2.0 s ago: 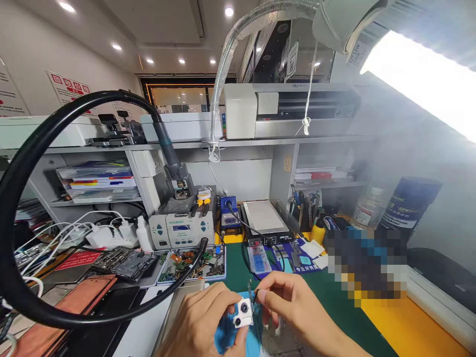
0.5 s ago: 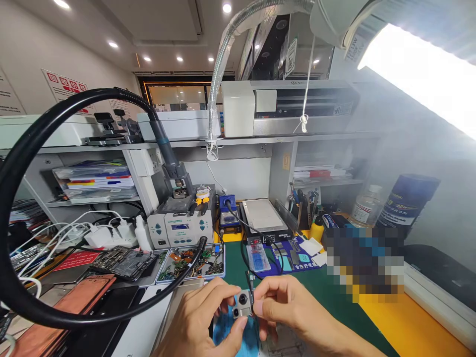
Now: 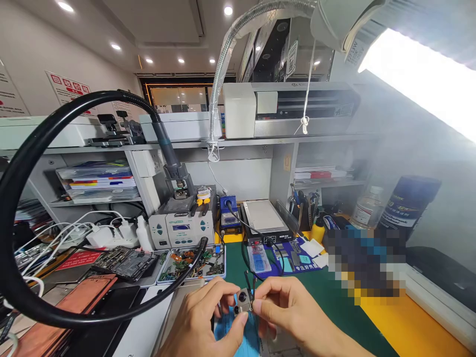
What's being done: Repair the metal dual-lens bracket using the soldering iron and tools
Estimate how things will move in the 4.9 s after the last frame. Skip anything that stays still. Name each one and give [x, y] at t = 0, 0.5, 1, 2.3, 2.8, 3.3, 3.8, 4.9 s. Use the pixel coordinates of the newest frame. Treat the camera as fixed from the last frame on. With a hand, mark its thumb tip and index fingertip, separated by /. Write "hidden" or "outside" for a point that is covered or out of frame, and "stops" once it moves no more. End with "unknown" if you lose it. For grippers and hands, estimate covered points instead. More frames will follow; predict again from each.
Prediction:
metal dual-lens camera module with flex cables: [242, 301] [241, 301] [241, 299] [246, 312] [247, 313] [245, 307] [240, 297] [240, 291]
left hand: [235, 314]/[241, 304] [234, 311]/[240, 302] [234, 308]/[240, 294] [238, 300]/[254, 325] [238, 301]/[254, 328] [238, 297]/[251, 320] [234, 289]/[248, 308] [234, 286]/[243, 301]
right hand: [249, 309]/[256, 309] [254, 308]/[255, 316] [254, 304]/[256, 313] [258, 292]/[259, 306] [258, 292]/[255, 299] [260, 291]/[255, 294] [260, 291]/[253, 287] [263, 282]/[259, 287]

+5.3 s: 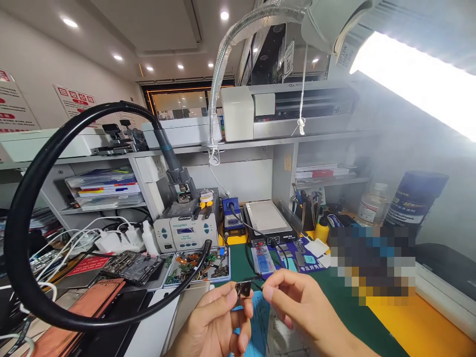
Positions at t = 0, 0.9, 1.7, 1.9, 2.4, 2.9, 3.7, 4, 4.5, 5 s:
metal dual-lens camera module with flex cables: [243, 290] [247, 298] [248, 313] [247, 314] [247, 313] [247, 307] [251, 318] [252, 319] stops
left hand: [238, 287]/[249, 298] [239, 297]/[250, 306] [238, 306]/[255, 324] [237, 305]/[255, 323] [236, 310]/[253, 322] [246, 320]/[246, 303] [247, 331]/[250, 313] [247, 332]/[251, 313] [246, 333]/[252, 317] [245, 331]/[252, 318]
right hand: [262, 289]/[266, 302] [268, 292]/[275, 308] [266, 304]/[267, 311] [265, 302]/[268, 311] [265, 283]/[261, 299] [260, 301]/[254, 303] [259, 286]/[259, 304] [259, 287]/[261, 305] [259, 285]/[263, 306] [261, 281]/[258, 305]

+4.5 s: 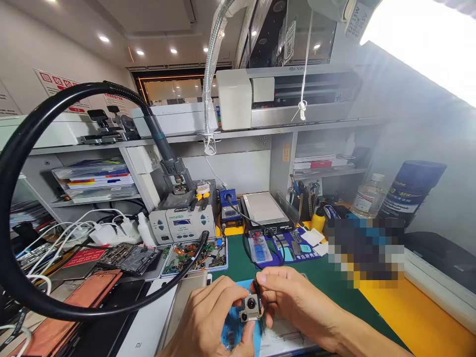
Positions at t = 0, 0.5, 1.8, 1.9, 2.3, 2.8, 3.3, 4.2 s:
left hand: [243, 319]/[249, 304] [242, 317]/[249, 305] [237, 307]/[243, 292] [237, 307]/[244, 293] [239, 307]/[246, 293] [238, 306]/[244, 293] [238, 312]/[246, 295] [241, 314]/[247, 296]
right hand: [256, 274]/[260, 294] [258, 270]/[255, 293] [257, 294]/[262, 305] [257, 294]/[262, 306] [257, 294]/[262, 306] [257, 295]/[260, 304] [258, 296]/[262, 306] [259, 287]/[261, 295]

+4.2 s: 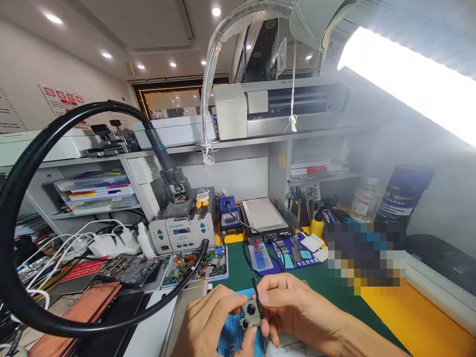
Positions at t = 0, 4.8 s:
left hand: [241, 324]/[247, 305] [249, 304]/[238, 315]
right hand: [258, 295]/[261, 304] [264, 309]/[264, 308]

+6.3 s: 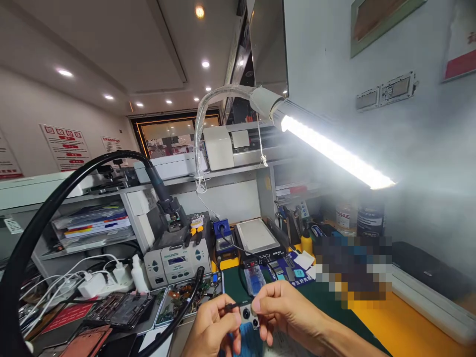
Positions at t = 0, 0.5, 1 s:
metal dual-lens camera module with flex cables: [248, 316] [249, 326] [250, 327]
left hand: [245, 311]/[240, 322] [245, 322]/[239, 331] [245, 319]/[240, 329]

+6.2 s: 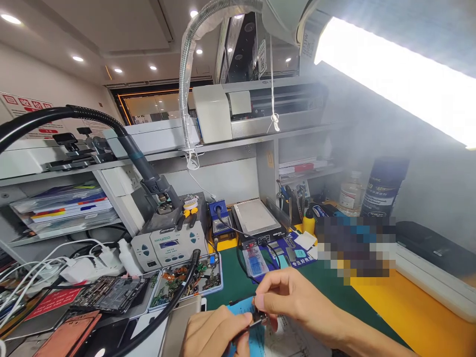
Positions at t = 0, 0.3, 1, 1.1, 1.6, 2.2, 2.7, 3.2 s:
metal dual-lens camera module with flex cables: [257, 317] [253, 314] [251, 305] [252, 306] [254, 308] [244, 326] [244, 320] [248, 307]
right hand: [255, 307]/[260, 309] [255, 302]/[261, 304] [255, 287]/[258, 296] [256, 285]/[258, 292] [255, 296]/[261, 310] [258, 322]/[254, 318] [255, 316]/[254, 318] [257, 294]/[255, 304]

